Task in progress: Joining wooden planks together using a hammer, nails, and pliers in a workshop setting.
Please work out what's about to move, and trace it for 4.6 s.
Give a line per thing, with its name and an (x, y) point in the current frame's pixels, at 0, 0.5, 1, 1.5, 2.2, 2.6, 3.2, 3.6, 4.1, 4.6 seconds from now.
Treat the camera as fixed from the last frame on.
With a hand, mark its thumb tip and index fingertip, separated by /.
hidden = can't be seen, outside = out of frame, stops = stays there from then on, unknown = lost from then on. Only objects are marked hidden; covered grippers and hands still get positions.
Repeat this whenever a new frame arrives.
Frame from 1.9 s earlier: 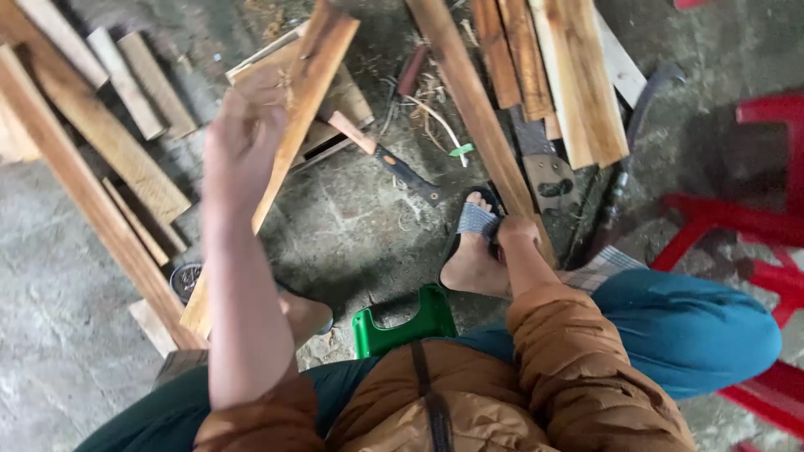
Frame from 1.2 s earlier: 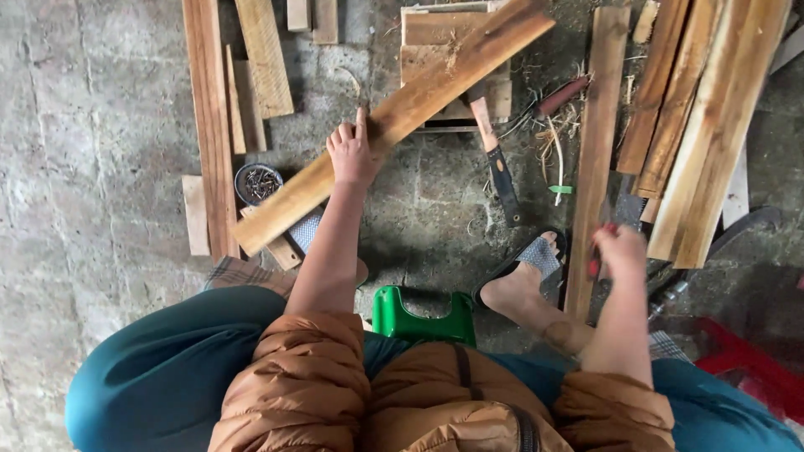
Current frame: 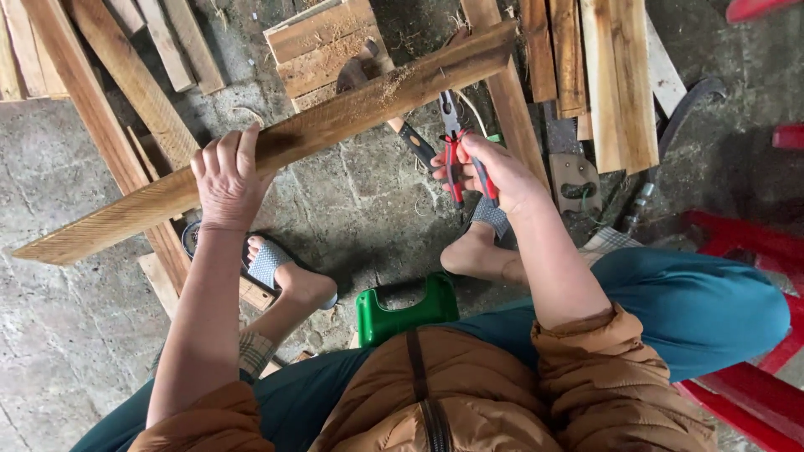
golden-brown wooden plank: (281, 142) (272, 147) (313, 143) (313, 135) (315, 127) (312, 126) (308, 128) (292, 145) (292, 150) (287, 164)
red-handled pliers: (459, 144) (463, 142) (427, 134) (433, 120) (418, 132) (434, 113) (425, 111) (423, 114) (419, 118) (417, 124)
left hand: (272, 153)/(252, 122) (261, 154)/(249, 125) (295, 168)/(265, 140) (350, 117)/(333, 107) (349, 110)/(330, 99) (349, 107)/(329, 96) (341, 109)/(325, 88) (339, 114)/(323, 94) (339, 117)/(324, 100) (341, 125)/(327, 110)
right hand: (462, 138)/(462, 161) (468, 132)/(467, 159) (422, 134)/(424, 148) (426, 131)/(449, 131) (425, 127)/(423, 149) (425, 133)/(447, 131) (416, 126)/(437, 124) (421, 130)/(441, 122) (413, 134)/(432, 131) (409, 142)/(428, 141)

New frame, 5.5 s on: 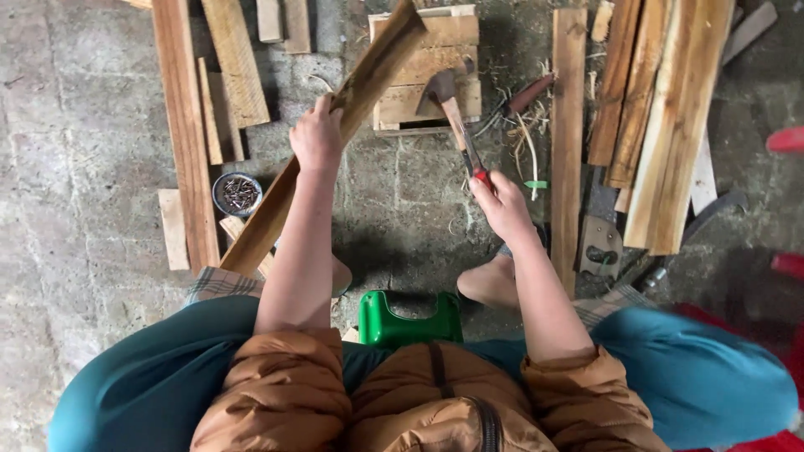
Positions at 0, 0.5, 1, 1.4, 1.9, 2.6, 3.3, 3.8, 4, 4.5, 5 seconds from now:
golden-brown wooden plank: (322, 141) (280, 147) (279, 151) (279, 151) (279, 151) (282, 166) (265, 139) (246, 101) (301, 78) (393, 105) (396, 107)
red-handled pliers: (477, 169) (463, 175) (473, 173) (426, 202) (409, 206) (427, 193) (433, 200) (437, 206) (441, 205) (437, 213) (438, 217)
left hand: (341, 114)/(328, 102) (349, 85)/(351, 87) (458, 123)/(463, 126) (414, 149)/(411, 153) (283, 122)/(284, 118) (244, 206)/(237, 212) (206, 178)/(210, 188) (210, 127)/(216, 141) (277, 114)/(285, 123) (371, 169)/(377, 173) (391, 180)/(388, 171)
right hand: (466, 186)/(475, 196) (462, 173)/(460, 189) (476, 171)/(470, 190) (427, 200)/(419, 204) (417, 207)/(419, 220) (431, 187)/(435, 204) (427, 200)/(432, 208) (428, 214)/(438, 223) (435, 214)/(450, 218) stops

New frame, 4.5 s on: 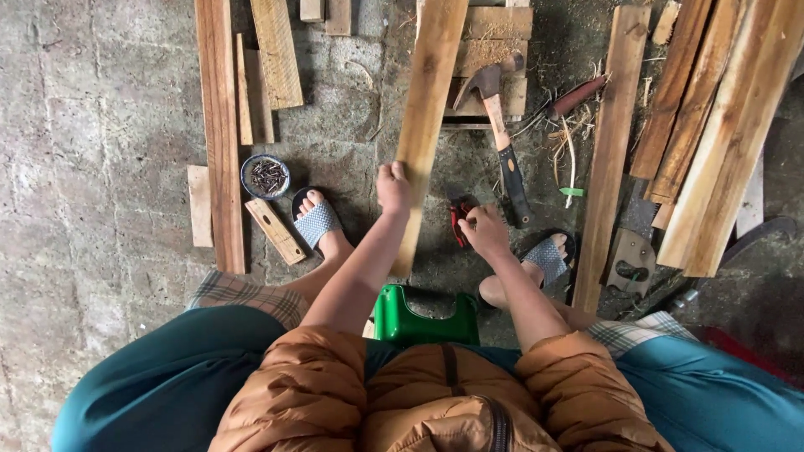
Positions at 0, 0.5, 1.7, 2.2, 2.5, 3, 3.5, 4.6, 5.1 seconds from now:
golden-brown wooden plank: (427, 100) (431, 105) (429, 77) stops
small bowl of nails: (265, 176) (265, 176) (266, 168) (468, 133) (522, 147) (576, 169) (625, 199) (574, 56) (578, 56)
left hand: (397, 165)/(403, 168) (418, 178)/(415, 169) (295, 180)/(240, 149) (469, 167)/(473, 91) (496, 183)/(546, 116) (540, 200)/(597, 146) (636, 202)/(642, 204) (464, 126)/(469, 115) (483, 143)/(495, 130)
right hand: (460, 220)/(469, 219) (464, 217)/(469, 218) (467, 208)/(480, 207) (503, 145)/(498, 127) (531, 157)/(530, 141) (561, 180)/(561, 168) (612, 218)/(623, 212) (570, 79)/(570, 76) (573, 182)/(614, 174)

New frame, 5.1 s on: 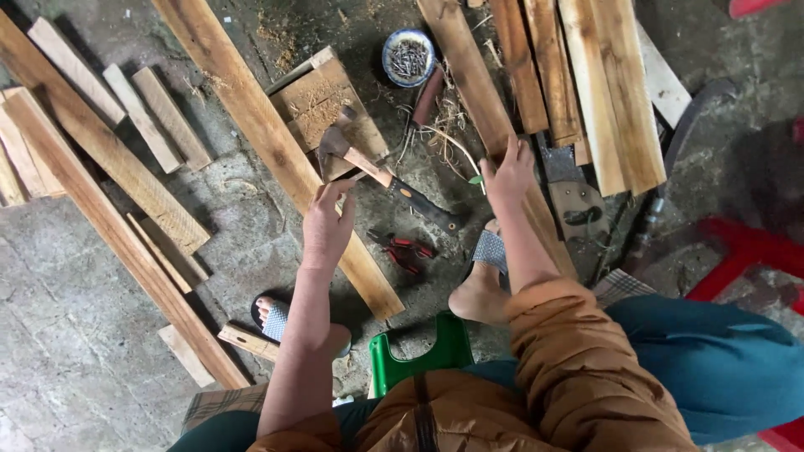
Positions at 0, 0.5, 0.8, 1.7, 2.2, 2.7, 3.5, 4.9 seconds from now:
brown wooden plank: (492, 126) (502, 137) (515, 107) (403, 168) (322, 184) (266, 196) (166, 185) (242, 192)
left hand: (353, 199)/(356, 183) (372, 224)/(377, 208) (377, 228)/(380, 211) (389, 250)/(362, 204) (313, 276)/(304, 251) (263, 293)/(253, 267) (239, 246)/(236, 245) (313, 234)/(309, 229)
right hand: (482, 160)/(513, 134) (497, 168)/(523, 137) (513, 144)/(526, 118) (422, 147)/(426, 116) (327, 212)/(353, 168) (359, 224)/(376, 195) (358, 231)/(361, 233) (356, 239)/(361, 236)

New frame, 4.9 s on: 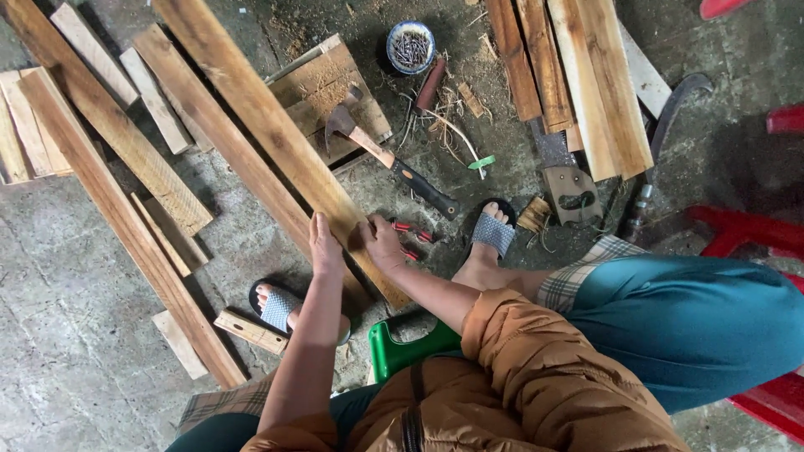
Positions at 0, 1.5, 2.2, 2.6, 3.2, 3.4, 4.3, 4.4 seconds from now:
golden-brown wooden plank: (278, 141) (260, 167) stops
brown wooden plank: (249, 169) (258, 192) stops
narrow reddish-brown plank: (514, 54) (512, 46) (467, 59) (471, 67) (141, 240) (155, 266) (258, 152) (250, 150)
left hand: (316, 212)/(312, 211) (315, 188)/(300, 170) (343, 185)/(341, 166) (343, 196)/(345, 178) (62, 274)/(94, 206) (117, 274)/(136, 240) (196, 206)/(215, 191) (190, 200)/(214, 186)
right hand: (358, 223)/(362, 222) (500, 114)/(534, 84) (479, 118)/(462, 117) (462, 115)/(463, 108) (407, 194)/(374, 185) (388, 181)/(397, 194) (394, 189)/(408, 168) (399, 188)/(410, 172)

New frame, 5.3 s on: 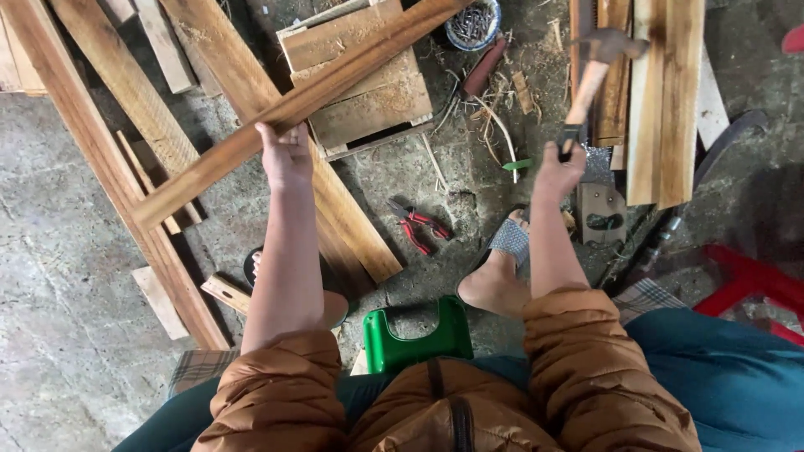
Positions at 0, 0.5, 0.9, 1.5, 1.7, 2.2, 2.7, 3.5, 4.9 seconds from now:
golden-brown wooden plank: (284, 132) (284, 132) (284, 132) (284, 132) (282, 154) (288, 156) (294, 161) (272, 173) (184, 280)
brown wooden plank: (270, 153) (270, 153) (270, 153) (270, 153) (275, 173) (263, 173) (251, 182) (173, 231) outside
left hand: (257, 124)/(276, 120) (266, 121)/(279, 123) (279, 196)/(270, 190) (314, 224)/(303, 218) (324, 221)/(318, 220) (323, 224)/(322, 225) (314, 230)/(314, 230) (254, 248)/(256, 249) (44, 334)/(59, 331)
right hand: (543, 143)/(558, 145) (550, 140)/(580, 135) (422, 169)/(418, 153) (375, 237)/(371, 210) (367, 237)/(369, 208) (347, 239)/(367, 199) (355, 215)/(372, 224) (357, 218)/(372, 216) (309, 265)/(334, 258)

